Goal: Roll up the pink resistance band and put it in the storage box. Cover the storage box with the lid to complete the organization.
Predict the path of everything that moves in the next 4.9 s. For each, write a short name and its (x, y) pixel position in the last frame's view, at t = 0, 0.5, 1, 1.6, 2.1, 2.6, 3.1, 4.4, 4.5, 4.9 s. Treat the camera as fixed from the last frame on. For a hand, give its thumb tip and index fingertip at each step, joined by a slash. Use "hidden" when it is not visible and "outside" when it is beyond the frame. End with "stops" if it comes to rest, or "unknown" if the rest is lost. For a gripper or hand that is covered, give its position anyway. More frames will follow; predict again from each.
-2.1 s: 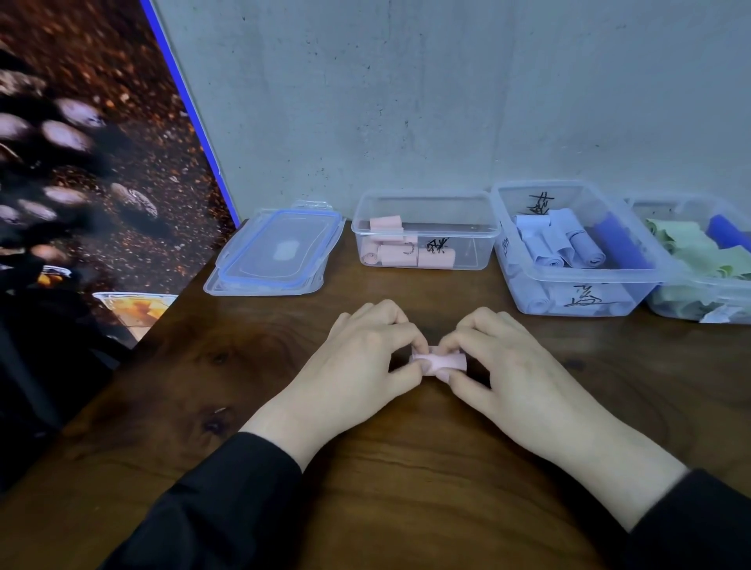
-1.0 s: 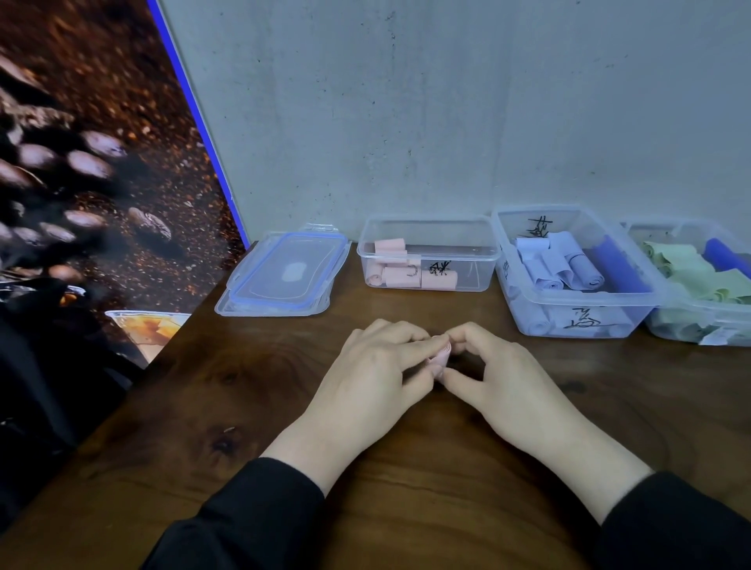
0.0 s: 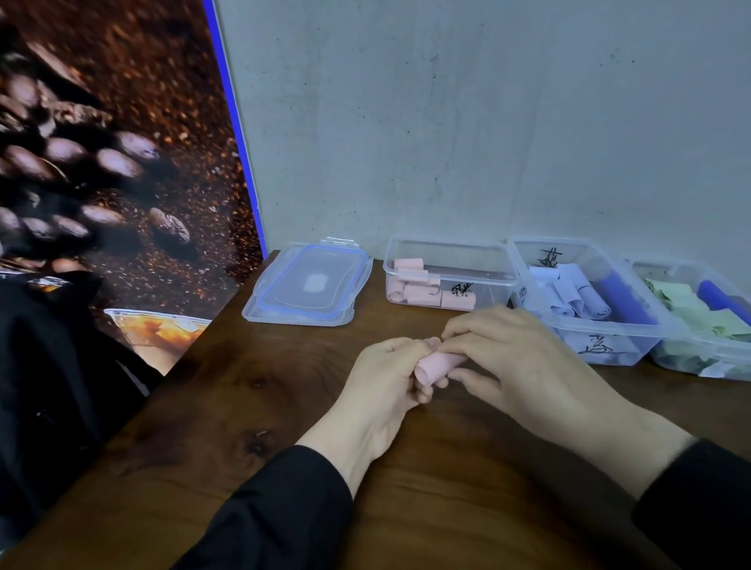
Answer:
rolled pink resistance band: (439, 365) (481, 270) (446, 264) (438, 268) (451, 297) (470, 338) stops
clear box of pink bands: (449, 277) (449, 277) (449, 277) (449, 277) (449, 277) (449, 277) (445, 274) (451, 363) stops
blue-rimmed clear lid: (313, 277) (313, 277) (313, 277) (313, 277) (313, 277) (313, 277) (315, 278) (430, 275) (430, 289) (433, 321)
left hand: (435, 348)/(439, 364) (410, 270)/(426, 293) (400, 267)/(400, 286) (403, 275)/(401, 292) (356, 278)/(347, 268) (340, 314)/(331, 312) (345, 306)/(332, 312) (348, 253)/(371, 280) (367, 272)/(368, 306) (385, 300)/(378, 329)
right hand: (452, 376)/(441, 356) (477, 270)/(480, 267) (439, 260)/(458, 258) (435, 263)/(446, 261) (395, 253)/(405, 274) (393, 308)/(392, 290) (386, 271)/(397, 294) (510, 269)/(508, 310) (504, 277)/(509, 323) (497, 312)/(503, 345)

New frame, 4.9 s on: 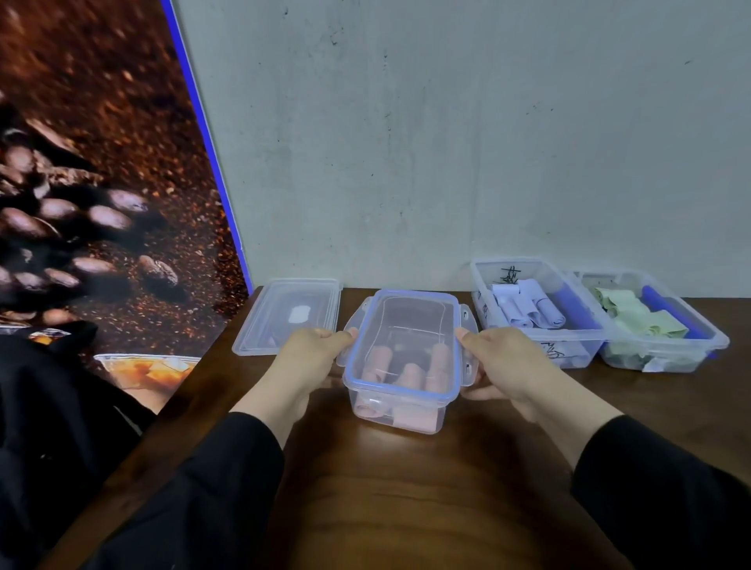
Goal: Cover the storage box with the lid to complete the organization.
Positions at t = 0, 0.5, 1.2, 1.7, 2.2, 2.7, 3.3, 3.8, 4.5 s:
clear box of pink bands: (404, 376) (404, 376) (404, 376) (404, 376) (411, 376) (411, 373) (415, 364) (418, 310) (412, 311)
blue-rimmed clear lid: (406, 342) (410, 346) (412, 346) (411, 347) (413, 348) (414, 346) (414, 341) (416, 291) (413, 290)
clear box of blue bands: (535, 313) (535, 313) (535, 313) (535, 313) (535, 313) (535, 313) (535, 313) (533, 311) (535, 354)
left hand: (358, 327)/(354, 353) (359, 338)/(363, 361) (361, 340)/(358, 314) (349, 336)/(355, 334) (376, 346)/(368, 326) (419, 394)/(407, 345) (422, 397)/(405, 348) (415, 331)/(408, 294) (310, 349)/(306, 363)
right hand: (458, 330)/(465, 359) (461, 333)/(457, 364) (466, 337)/(455, 328) (466, 339)/(454, 330) (453, 343)/(434, 349) (409, 302)/(418, 301) (398, 289)/(417, 311) (511, 334)/(520, 351) (496, 401)/(521, 418)

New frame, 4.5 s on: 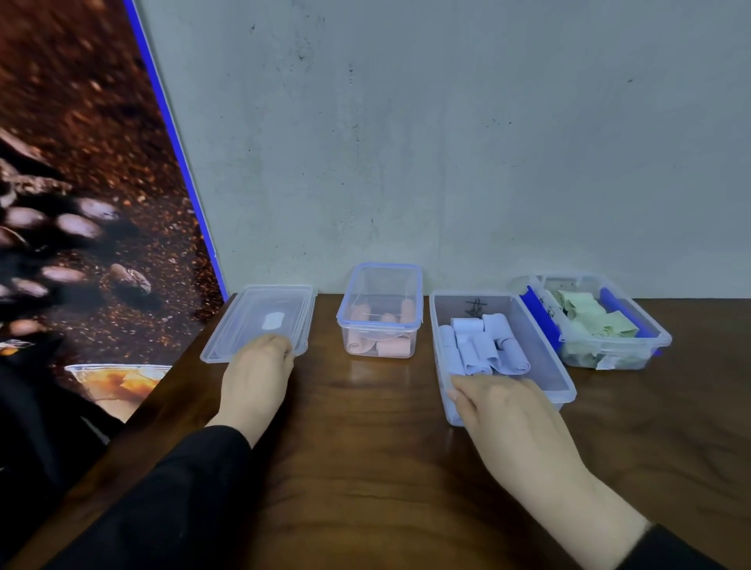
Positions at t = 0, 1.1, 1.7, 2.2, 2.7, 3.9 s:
clear box of blue bands: (494, 355) (501, 380) (501, 380) (501, 380) (498, 381) (484, 322)
plain clear lid: (261, 321) (505, 301) (499, 346) (500, 349) (496, 354) (484, 298)
blue-latched box of green bands: (595, 323) (595, 323) (595, 323) (595, 323) (595, 323) (611, 333)
left hand: (281, 355)/(276, 368) (462, 324)/(483, 318) (454, 360)/(470, 332) (454, 370)/(458, 329) (489, 337)/(465, 309) (511, 328)/(516, 310)
right hand: (456, 401)/(475, 416) (575, 319)/(562, 305) (561, 358)/(555, 337) (562, 367)/(554, 336) (491, 303)/(491, 289) (594, 349)/(586, 345)

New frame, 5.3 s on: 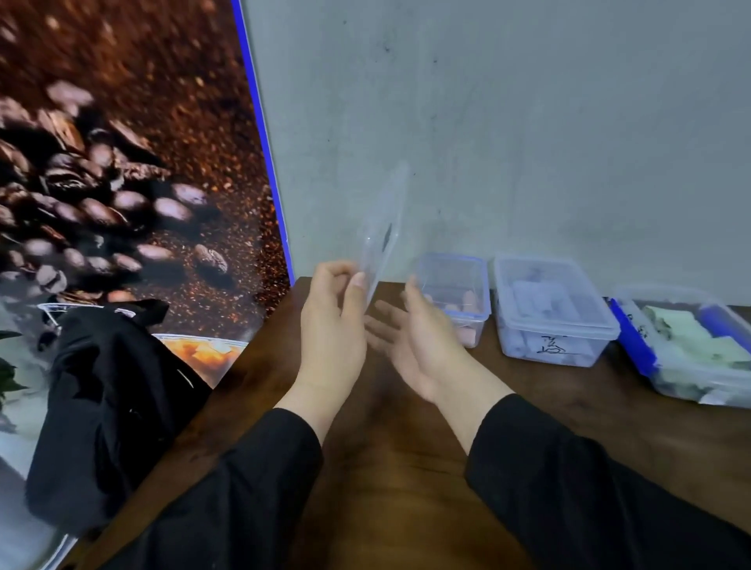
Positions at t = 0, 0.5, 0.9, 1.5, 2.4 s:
clear lid with sticker: (384, 239) (706, 241) (748, 291) (726, 328) (719, 322)
blue-latched box of green bands: (686, 347) (686, 347) (686, 347) (706, 356) (701, 348)
left hand: (356, 275)/(361, 273) (678, 243)/(673, 206) (735, 304)/(737, 280) (699, 341)/(703, 320) (694, 313)/(657, 299)
right hand: (404, 280)/(385, 285) outside outside outside outside

